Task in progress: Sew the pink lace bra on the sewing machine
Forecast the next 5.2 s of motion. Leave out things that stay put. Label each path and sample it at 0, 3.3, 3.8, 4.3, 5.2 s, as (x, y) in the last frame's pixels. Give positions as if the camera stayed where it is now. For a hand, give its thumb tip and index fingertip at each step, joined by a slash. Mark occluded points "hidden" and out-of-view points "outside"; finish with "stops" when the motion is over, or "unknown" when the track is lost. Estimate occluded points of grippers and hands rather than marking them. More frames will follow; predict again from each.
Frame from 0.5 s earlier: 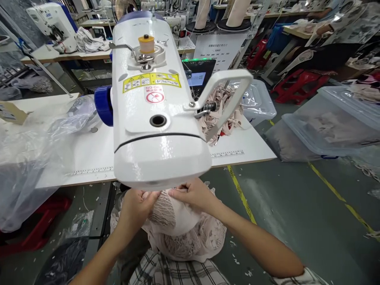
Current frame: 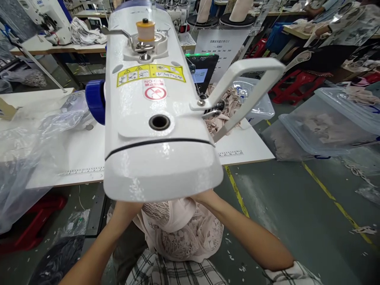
pink lace bra: (169, 214) hidden hidden (177, 223) (173, 215)

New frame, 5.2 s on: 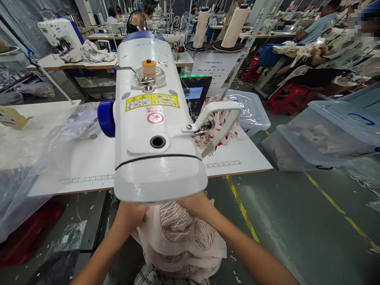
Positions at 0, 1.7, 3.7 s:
pink lace bra: (172, 226) (180, 254) (170, 213)
left hand: (151, 193)/(152, 191) (170, 226)/(156, 238) unknown
right hand: (169, 193)/(171, 188) (176, 228)/(178, 231) (192, 194)/(185, 193)

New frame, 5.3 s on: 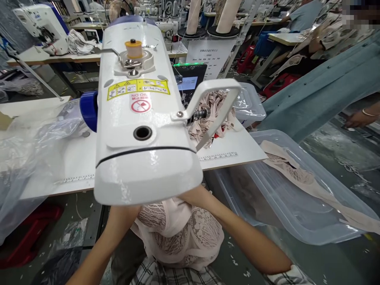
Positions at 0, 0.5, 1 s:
left hand: (142, 189)/(145, 193) (150, 221)/(136, 197) (152, 215)/(149, 198)
right hand: (165, 189)/(175, 195) (180, 191)/(193, 199) (169, 196)/(175, 198)

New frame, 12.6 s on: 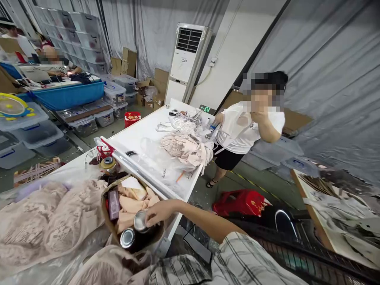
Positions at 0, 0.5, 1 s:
right hand: (147, 228)/(149, 229) (196, 139)/(195, 137) (195, 146)/(196, 145)

